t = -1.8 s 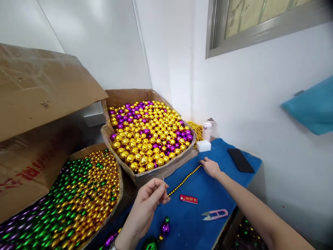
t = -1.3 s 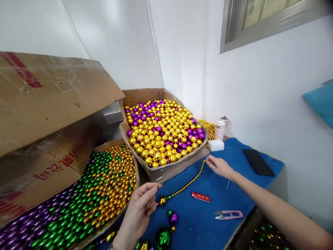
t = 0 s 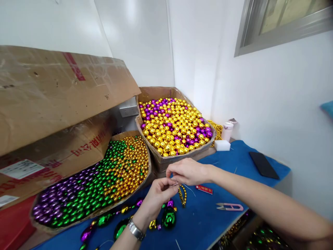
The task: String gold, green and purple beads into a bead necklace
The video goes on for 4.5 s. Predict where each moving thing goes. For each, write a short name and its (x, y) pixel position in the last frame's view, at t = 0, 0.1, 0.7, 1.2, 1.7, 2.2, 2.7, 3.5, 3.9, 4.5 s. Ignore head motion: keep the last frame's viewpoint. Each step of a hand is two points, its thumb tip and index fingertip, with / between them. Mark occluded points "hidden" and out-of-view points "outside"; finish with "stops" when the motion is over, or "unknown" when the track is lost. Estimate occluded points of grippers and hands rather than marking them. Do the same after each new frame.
gold, green and purple bead necklace: (165, 214) (165, 214) (163, 216) (127, 230) (130, 226) (131, 224) (129, 220) (128, 223) (127, 224) (161, 211)
left hand: (180, 186)/(180, 190) (180, 185)/(178, 192) (179, 171)/(178, 177) (182, 195)/(181, 204) unknown
right hand: (174, 180)/(168, 179) (176, 180)/(174, 180) (171, 139)/(175, 148) (171, 92)/(175, 103) (133, 198)/(135, 199) (181, 195)/(182, 199) (177, 182)/(173, 193) (182, 183)/(178, 185) (174, 198)/(173, 204) (180, 198)/(180, 206)

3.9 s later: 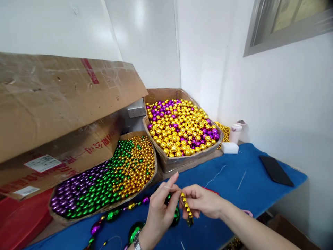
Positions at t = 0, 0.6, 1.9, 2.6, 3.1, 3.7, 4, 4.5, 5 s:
gold, green and purple bead necklace: (136, 219) (168, 210) (162, 209) (146, 194) (155, 209) (169, 208) stops
left hand: (178, 193)/(176, 173) (165, 194)/(166, 198) (155, 173)/(160, 179) (138, 100)/(140, 114) (144, 135)/(141, 149) (163, 150)/(163, 160) (157, 148)/(159, 154) (169, 159)/(169, 168) (176, 175)/(174, 186)
right hand: (181, 198)/(180, 205) (187, 199)/(187, 207) (183, 180)/(184, 185) (158, 127)/(164, 131) (165, 153)/(172, 156) (174, 169)/(185, 169) (181, 174)/(184, 182) (184, 181)/(182, 180) (182, 181)/(178, 182)

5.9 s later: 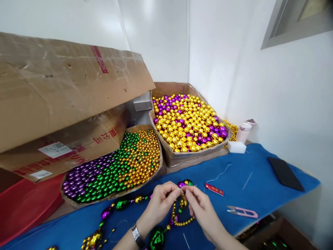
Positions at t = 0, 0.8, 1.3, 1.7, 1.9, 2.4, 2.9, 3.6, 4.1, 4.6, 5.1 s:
gold, green and purple bead necklace: (148, 210) (145, 213) (145, 213) (140, 216) (138, 218) (140, 218) (157, 218) (144, 216) (148, 214) (143, 213) (141, 213)
left hand: (181, 190)/(182, 199) (172, 186)/(174, 196) (175, 193)/(174, 207) (168, 197)/(170, 199) (166, 201)/(168, 203) (169, 209)/(176, 196) (159, 203)/(159, 210) (163, 199)/(164, 205) (175, 200)/(177, 203) (169, 199)/(172, 204) (169, 207)/(175, 201)
right hand: (187, 192)/(183, 191) (187, 187)/(187, 196) (179, 193)/(178, 199) (175, 193)/(175, 199) (177, 198)/(177, 205) (181, 205)/(180, 212) (195, 182)/(195, 191) (196, 192)/(197, 202) (169, 183)/(166, 184) (174, 197)/(169, 198) (173, 204)/(165, 200)

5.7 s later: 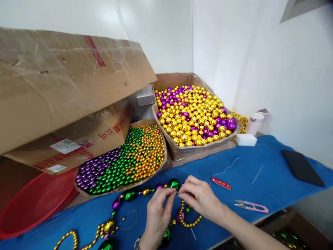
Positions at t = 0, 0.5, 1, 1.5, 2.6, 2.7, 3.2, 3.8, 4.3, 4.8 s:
gold, green and purple bead necklace: (147, 206) (148, 207) (150, 207) (151, 208) (192, 194) (192, 196) (173, 196) (171, 195) (171, 196) (175, 193)
pink thread snips: (251, 206) (251, 206) (251, 206) (251, 206) (251, 206) (251, 206) (230, 200) (197, 198) (197, 197) (224, 202)
left hand: (175, 195)/(178, 191) (178, 194)/(180, 192) (176, 191)/(175, 198) (177, 191)/(178, 197) (191, 193)/(188, 185) (189, 191)/(187, 183) (194, 200)/(193, 187) (192, 204)/(193, 186) (193, 203)/(193, 186) (192, 200)/(191, 179)
right hand: (181, 195)/(180, 196) (188, 188)/(190, 193) (197, 179)/(198, 187) (184, 199)/(186, 200) (205, 173)/(201, 173) (221, 186)/(218, 183) (234, 197)/(226, 196) (200, 195)/(196, 201) (203, 194)/(199, 199) (222, 186)/(219, 181)

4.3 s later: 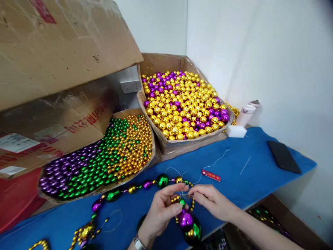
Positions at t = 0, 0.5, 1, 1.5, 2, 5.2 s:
pink thread snips: (187, 196) (216, 201) stops
red lighter: (211, 176) (211, 173) (203, 186) (195, 190) (193, 190) (216, 190)
long white thread: (213, 165) (213, 165) (213, 165) (213, 165) (213, 165) (175, 190)
left hand: (184, 207)/(184, 186) (183, 203)/(181, 178) (186, 208)/(183, 179) (188, 210)/(184, 181) (188, 210)/(184, 181) outside
right hand: (195, 194)/(190, 199) (213, 180)/(210, 175) (201, 191)/(198, 184) (189, 196)/(192, 193) (189, 197)/(192, 191) (294, 224)/(282, 215)

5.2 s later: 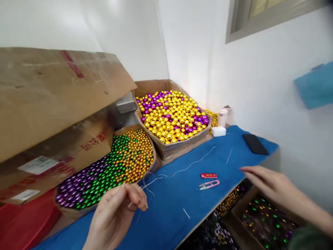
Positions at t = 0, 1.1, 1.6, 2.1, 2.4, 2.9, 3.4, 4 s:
long white thread: (174, 174) (177, 179) (178, 178) (171, 175) (171, 178) stops
right hand: (249, 177)/(243, 175) (171, 226)/(166, 231) (171, 231)/(170, 235) (148, 204)/(146, 206) (147, 205)/(145, 207) (147, 212)/(136, 207) (151, 194)/(147, 203) (147, 222)/(145, 224)

